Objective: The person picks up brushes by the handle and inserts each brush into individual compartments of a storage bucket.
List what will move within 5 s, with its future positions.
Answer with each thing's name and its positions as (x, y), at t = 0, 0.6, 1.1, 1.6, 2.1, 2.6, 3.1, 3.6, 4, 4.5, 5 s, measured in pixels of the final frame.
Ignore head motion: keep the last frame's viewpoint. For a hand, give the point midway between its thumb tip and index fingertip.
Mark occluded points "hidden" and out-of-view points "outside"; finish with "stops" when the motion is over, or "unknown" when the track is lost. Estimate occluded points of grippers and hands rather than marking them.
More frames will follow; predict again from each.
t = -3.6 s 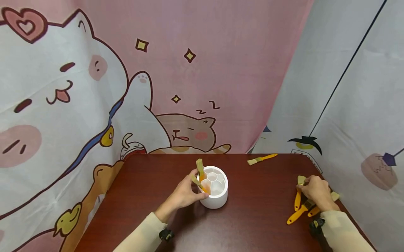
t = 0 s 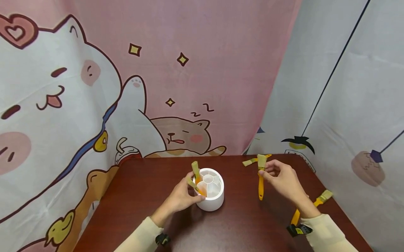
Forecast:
yellow-handled paintbrush: (261, 177) (256, 178) (252, 178) (246, 179) (240, 178) (235, 178) (230, 178) (225, 178) (221, 178) (217, 180) (214, 185)
right hand: (266, 171) (262, 173) (257, 174) (252, 175) (246, 175) (241, 175) (236, 176) (231, 177) (227, 177) (222, 180) (218, 186)

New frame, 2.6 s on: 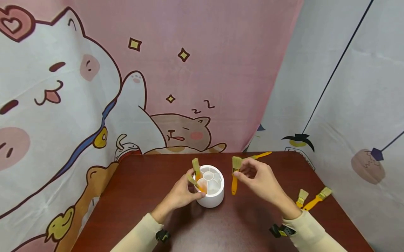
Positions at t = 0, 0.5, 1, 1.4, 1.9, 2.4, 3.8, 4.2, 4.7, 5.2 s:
yellow-handled paintbrush: (235, 176) (232, 176) (226, 176) (220, 177) (214, 179) (214, 182) (212, 190) (208, 191) (206, 191) (199, 186)
right hand: (241, 173) (237, 173) (232, 174) (228, 175) (223, 177) (219, 183) (215, 193) (214, 194) (218, 193) (231, 190)

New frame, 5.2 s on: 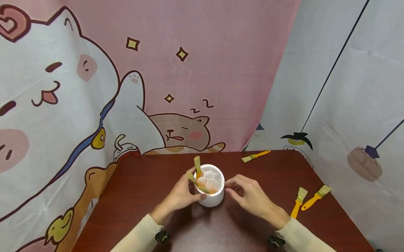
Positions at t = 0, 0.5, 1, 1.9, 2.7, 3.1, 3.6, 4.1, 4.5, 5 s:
right hand: (231, 189) (246, 188) (253, 189) (272, 185) (296, 180) (311, 186) unknown

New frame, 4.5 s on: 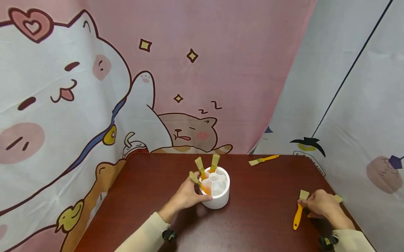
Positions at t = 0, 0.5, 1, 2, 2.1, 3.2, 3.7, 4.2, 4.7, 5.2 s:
yellow-handled paintbrush: (300, 209) (301, 209) (292, 203) (258, 195) (255, 194) (233, 184) (227, 180) (224, 176) (221, 176) (220, 181)
right hand: (309, 208) (305, 205) (294, 195) (261, 188) (257, 187) (238, 180) (232, 177) (230, 176) (227, 177) (224, 183)

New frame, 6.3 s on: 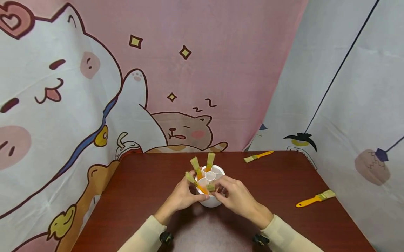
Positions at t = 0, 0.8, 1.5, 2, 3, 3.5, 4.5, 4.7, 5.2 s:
yellow-handled paintbrush: (211, 190) (207, 190) (197, 169) stops
right hand: (217, 193) (217, 191) (248, 185) (270, 183) (296, 185) (306, 186) (319, 191) (323, 196) (325, 199)

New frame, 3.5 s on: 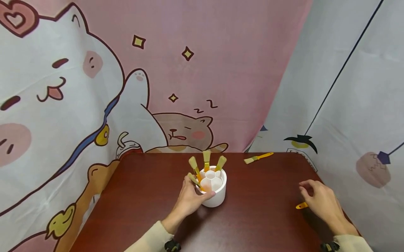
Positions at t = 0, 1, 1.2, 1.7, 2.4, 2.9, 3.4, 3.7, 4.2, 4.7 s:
yellow-handled paintbrush: (304, 205) (304, 205) (304, 205) (317, 200) (318, 200) (316, 199) (312, 200) (309, 197) (309, 194) (299, 191)
right hand: (306, 187) (319, 193) (323, 198) (325, 201) (323, 202) (320, 201) (316, 198) (311, 193) (300, 183) (281, 179)

